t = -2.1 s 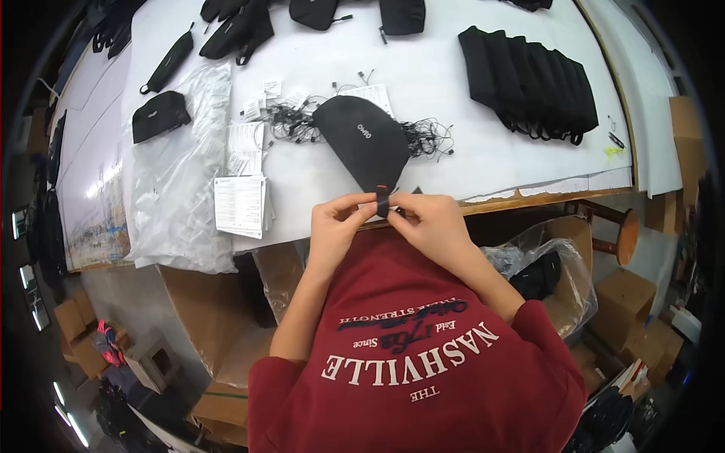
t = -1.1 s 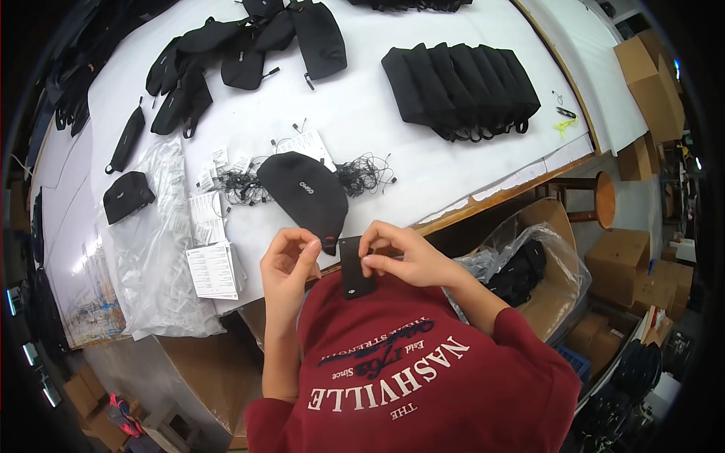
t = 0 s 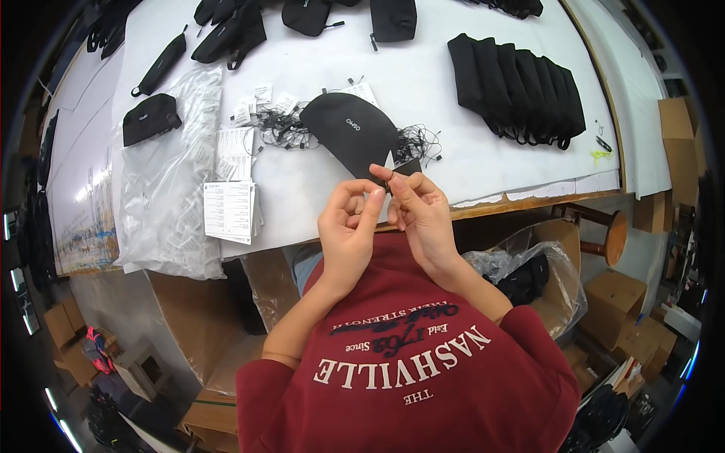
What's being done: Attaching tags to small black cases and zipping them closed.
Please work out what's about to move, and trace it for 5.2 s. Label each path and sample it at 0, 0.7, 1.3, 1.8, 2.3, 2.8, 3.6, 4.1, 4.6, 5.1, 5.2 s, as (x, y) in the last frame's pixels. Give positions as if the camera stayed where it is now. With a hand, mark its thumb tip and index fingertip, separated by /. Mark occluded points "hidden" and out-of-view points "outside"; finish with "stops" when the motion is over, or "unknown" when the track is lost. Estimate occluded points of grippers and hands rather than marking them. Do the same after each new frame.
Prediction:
small black zip case: (350, 131) (351, 135) (358, 161) (370, 160) (387, 158) (386, 189) (326, 192) (365, 224) (367, 216) (360, 217) (357, 216)
black folded hang tag with string: (404, 169) (411, 177) (424, 256) (435, 249) (435, 249) (457, 212) (482, 163) (464, 139) (384, 192) hidden hidden
left hand: (379, 193)/(378, 193) (383, 194)/(387, 191) (426, 281)/(418, 270) (375, 214)/(379, 197) (374, 187)/(387, 170) (374, 203)/(383, 193) (323, 208)/(316, 198) (366, 256)/(356, 248) (371, 246)/(365, 234) (351, 176)/(339, 172) (344, 155)/(324, 152)
right hand: (397, 179)/(396, 193) (399, 179)/(397, 201) (374, 199)/(362, 143) (390, 185)/(384, 161) (416, 174)/(414, 163) (425, 194)/(415, 179) (473, 172)/(473, 160) (471, 127)/(462, 148) (392, 191)/(413, 203) (399, 237)/(408, 224) (398, 236)/(407, 223)

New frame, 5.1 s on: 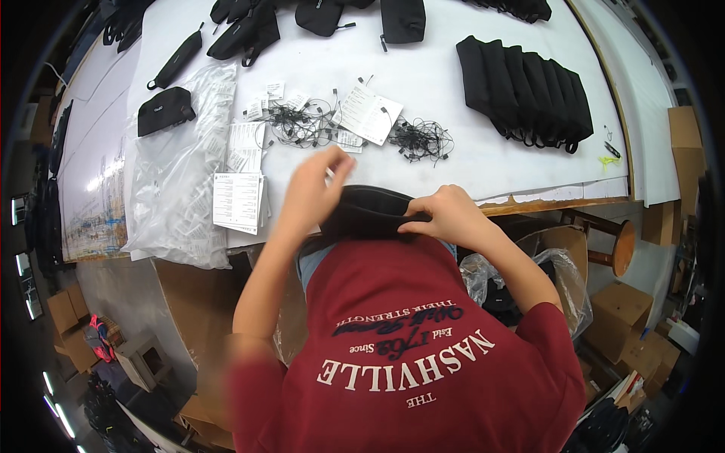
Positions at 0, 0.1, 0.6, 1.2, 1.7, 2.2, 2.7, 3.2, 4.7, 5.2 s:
small black zip case: (365, 213) (362, 213) (367, 210) (354, 171) (335, 169) (324, 169) (350, 181) (330, 167) (387, 165) (602, 107)
small white desiccant packet: (350, 142) (348, 141) (321, 160) (345, 154) (345, 154) hidden hidden hidden hidden hidden
left hand: (357, 172)/(346, 168) (351, 153)/(333, 149) (323, 166)/(310, 146) (312, 173)/(262, 138) (314, 186)/(347, 150) (314, 178)/(341, 153) (358, 180)/(357, 164) (324, 149)/(340, 145) (333, 166)/(332, 158) (240, 201)/(209, 185)
right hand: (403, 233)/(412, 221) (402, 232)/(412, 221) (408, 226)/(416, 217) (404, 200)/(409, 187) (391, 201)/(392, 186) (375, 200)/(385, 183) (407, 149)/(383, 146) (380, 210)/(385, 201) (431, 152)/(436, 144) (611, 129)/(608, 131)

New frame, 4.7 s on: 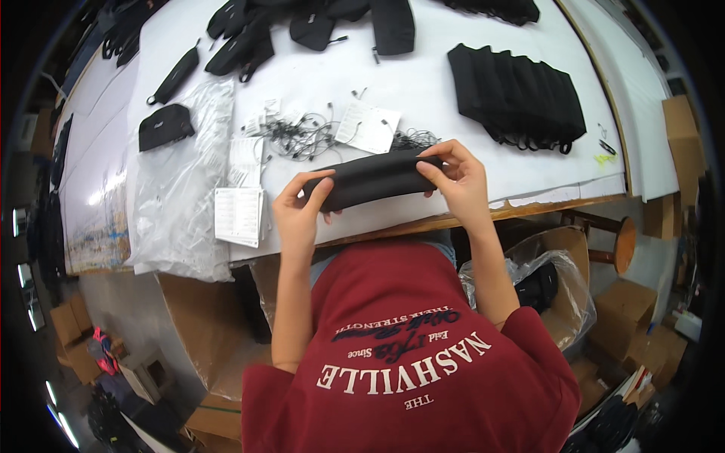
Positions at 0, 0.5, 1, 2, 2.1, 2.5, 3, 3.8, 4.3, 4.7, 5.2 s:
small black zip case: (374, 179) (592, 104) (575, 96) (579, 106) stops
black folded hang tag with white inside: (237, 215) (236, 215) (236, 215) (249, 218) (258, 216) (267, 218) (290, 211) (299, 212) (327, 218) (344, 232) (338, 205)
thin black tag string: hidden (336, 175) (336, 175) (336, 175) (334, 187) (352, 178) (370, 200) (352, 179) (337, 190) (345, 196) (362, 198)
left hand: (327, 180)/(326, 173) (239, 217)/(208, 202) (230, 211)/(211, 212) (284, 212)/(256, 201) (294, 210)/(265, 198) (300, 214)/(274, 201) (315, 207)/(289, 191) (293, 217)/(308, 185) (335, 217)/(328, 183) (340, 225)/(344, 200) (306, 124)/(303, 120)
right hand: (422, 162)/(426, 154) (603, 125)/(600, 127) (571, 104)/(579, 108) (347, 176)/(351, 170) (340, 182)/(344, 175) (371, 183)/(378, 177) (335, 172)/(341, 166) (362, 182)/(365, 181) (349, 195)/(354, 190) (355, 198)/(356, 197) (370, 179)/(371, 190)

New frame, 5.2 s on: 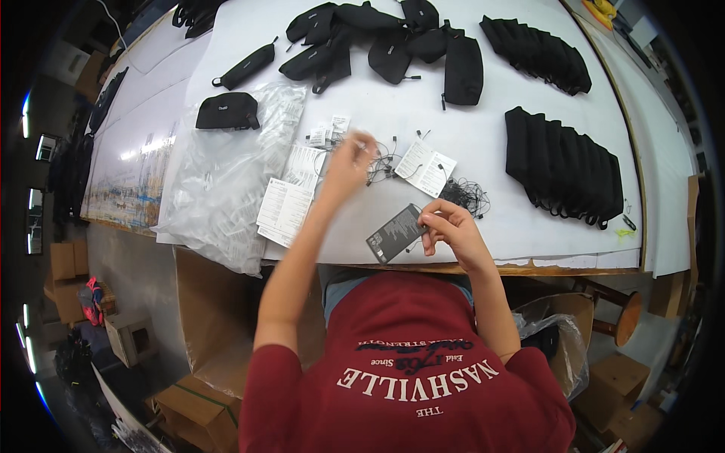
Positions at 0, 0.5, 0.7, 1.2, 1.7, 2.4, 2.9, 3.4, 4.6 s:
black folded hang tag with white inside: (395, 233) (416, 234) (426, 214) (421, 238) (397, 241) (424, 237) (420, 248) hidden (455, 261)
thin black tag string: (419, 232) (431, 241) (433, 232) (409, 215) (408, 219) (421, 224) (415, 233) hidden hidden
small black zip case: (333, 67) (342, 69) (374, 118) (392, 171) (398, 175) (403, 178) (401, 178) (394, 164) (417, 234)
small black zip case: (304, 62) (306, 65) (318, 94) (329, 118) stops
left hand: (372, 151)/(370, 145) (352, 94)/(340, 92) (395, 149)/(385, 146) (397, 218)/(399, 210) (375, 203)/(374, 201) (418, 232)/(415, 233) (419, 239)/(409, 235) (434, 272)/(434, 259) (402, 242)/(405, 231)
right hand: (425, 216)/(422, 226) (434, 226)/(429, 230) (437, 202)/(432, 203) (410, 222)/(409, 214) (429, 212)/(429, 206) (435, 220)/(431, 224) (431, 236)/(430, 236) (409, 197)/(413, 189) (459, 221)/(467, 203)

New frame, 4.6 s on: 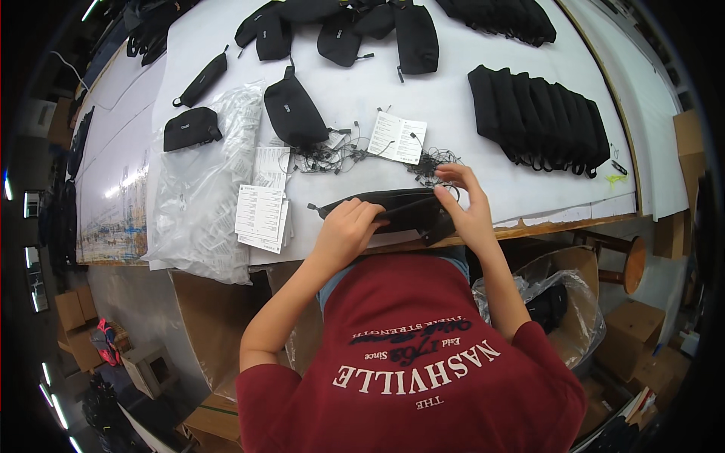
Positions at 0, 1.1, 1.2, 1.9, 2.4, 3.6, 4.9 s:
black folded hang tag with white inside: (437, 233) (488, 152) (486, 152) (476, 155) (477, 147) (470, 162) hidden
small black zip case: (389, 212) (398, 227) (400, 228) (409, 247) (403, 242) (397, 237) (392, 228)
left hand: (380, 223)/(381, 212) (384, 236)/(377, 222) (388, 238)/(381, 224) (395, 255)/(389, 240) (386, 255)/(383, 240) (374, 255)/(374, 241) (192, 203)/(194, 202)
right hand: (435, 192)/(441, 172) (498, 147)/(479, 157) (491, 145)/(471, 158) (483, 144)/(468, 166) (486, 140)/(470, 158) (477, 154)/(461, 172) (426, 247)/(439, 240)

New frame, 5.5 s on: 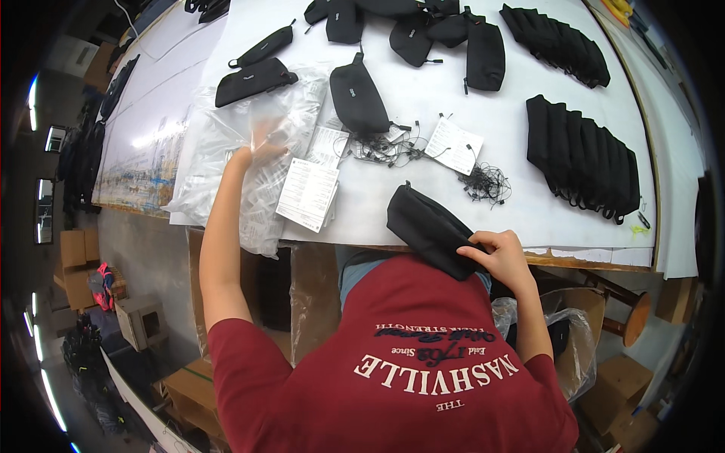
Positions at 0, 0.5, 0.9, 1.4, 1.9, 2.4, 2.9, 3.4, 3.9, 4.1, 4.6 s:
small black zip case: (433, 230) (432, 229) (434, 219) (434, 199) (433, 209) (442, 204) (419, 175) (455, 218) (430, 192) (415, 179) (431, 178)
handful of white desiccant packets: (270, 136) (227, 147) (201, 130) (406, 148) (436, 160) stops
left hand: (288, 144)/(275, 119) (229, 157)/(222, 157) (199, 128)/(197, 131) (393, 154)/(386, 142) (403, 150)/(407, 142) (421, 208)/(419, 180) (431, 181)/(420, 157) (461, 220)/(457, 201) (423, 178)/(433, 177) (398, 162)/(411, 159) (403, 168)/(421, 159)
right hand: (461, 251)/(473, 249) (461, 249)/(473, 247) (464, 245)/(474, 239) (469, 229)/(474, 222) (469, 230)/(480, 227) (473, 225)/(479, 219) (479, 204)/(479, 220) (492, 172)/(496, 156) (463, 211)/(468, 208) (452, 233)/(459, 231) (441, 231)/(460, 200)

